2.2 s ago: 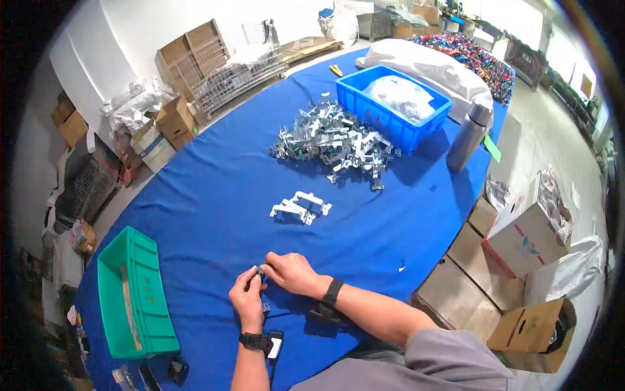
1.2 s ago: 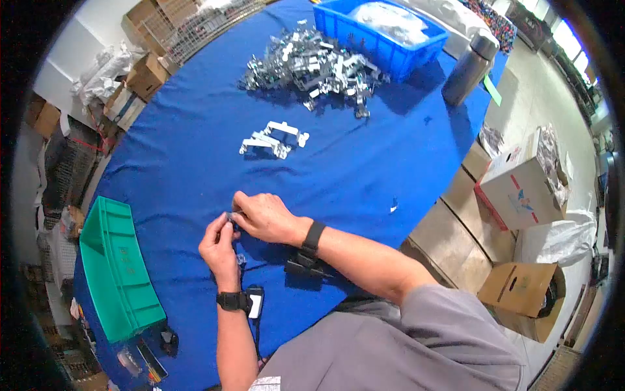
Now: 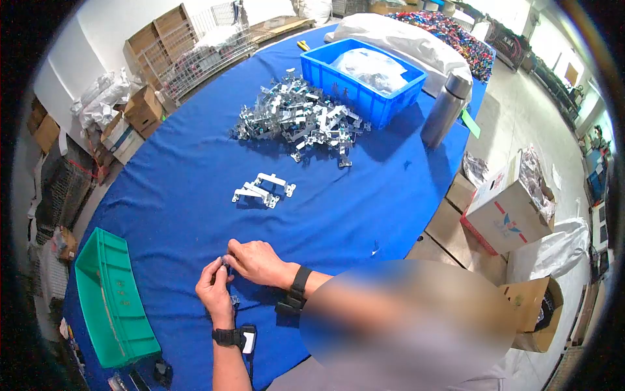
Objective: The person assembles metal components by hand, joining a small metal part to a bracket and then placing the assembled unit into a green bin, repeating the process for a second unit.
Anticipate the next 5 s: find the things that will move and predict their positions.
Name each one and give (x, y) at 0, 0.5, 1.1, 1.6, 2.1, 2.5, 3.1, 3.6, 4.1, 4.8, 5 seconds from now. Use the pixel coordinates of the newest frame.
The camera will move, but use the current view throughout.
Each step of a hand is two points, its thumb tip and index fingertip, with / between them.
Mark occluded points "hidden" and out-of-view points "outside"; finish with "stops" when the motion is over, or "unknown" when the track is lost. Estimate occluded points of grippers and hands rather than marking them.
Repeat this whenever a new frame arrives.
silver metal bracket: (228, 281) (229, 282) (229, 280) (229, 282) (229, 280) (229, 279) (229, 281) (207, 281) (163, 265) (161, 273) (161, 273)
silver metal bracket: (275, 181) (275, 181) (275, 181) (275, 181) (275, 181) (275, 181) (275, 181) (275, 181) (270, 178) (206, 254) (205, 257)
left hand: (221, 267)/(221, 259) (221, 265)/(219, 256) (221, 267)/(219, 256) (221, 266)/(219, 257) (221, 266)/(219, 256) (221, 266)/(219, 256) (221, 266)/(220, 258) (202, 265)/(200, 258) (169, 262)/(161, 253) (201, 251)/(193, 242) (202, 252)/(194, 245)
right hand: (227, 256)/(237, 253) (228, 257)/(236, 253) (228, 258)/(237, 253) (228, 260)/(236, 253) (226, 258)/(235, 255) (226, 258)/(234, 251) (224, 258)/(235, 254) (230, 239)/(240, 240) (275, 183)/(280, 190) (222, 274)/(227, 267) (224, 283)/(229, 276)

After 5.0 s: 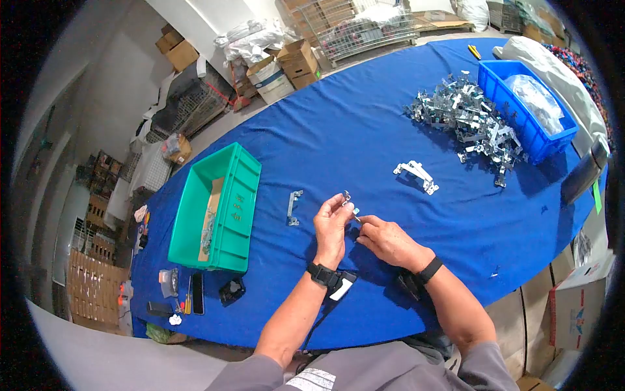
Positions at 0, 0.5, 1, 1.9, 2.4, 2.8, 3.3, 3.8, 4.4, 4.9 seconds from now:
silver metal bracket: (352, 210) (347, 222) (356, 235) (358, 238) (360, 239) stops
left hand: (350, 205)/(343, 195) (341, 207)/(339, 194) (357, 221)/(359, 206) (362, 222)/(361, 210) stops
right hand: (360, 241)/(367, 237) (378, 212)/(382, 212) (377, 215)/(381, 214) (377, 217)/(384, 216) (378, 216)/(385, 217) (378, 216)/(383, 214) (382, 213)/(389, 211) (379, 214)/(387, 214) (377, 217)/(386, 218) (379, 217)/(387, 211)

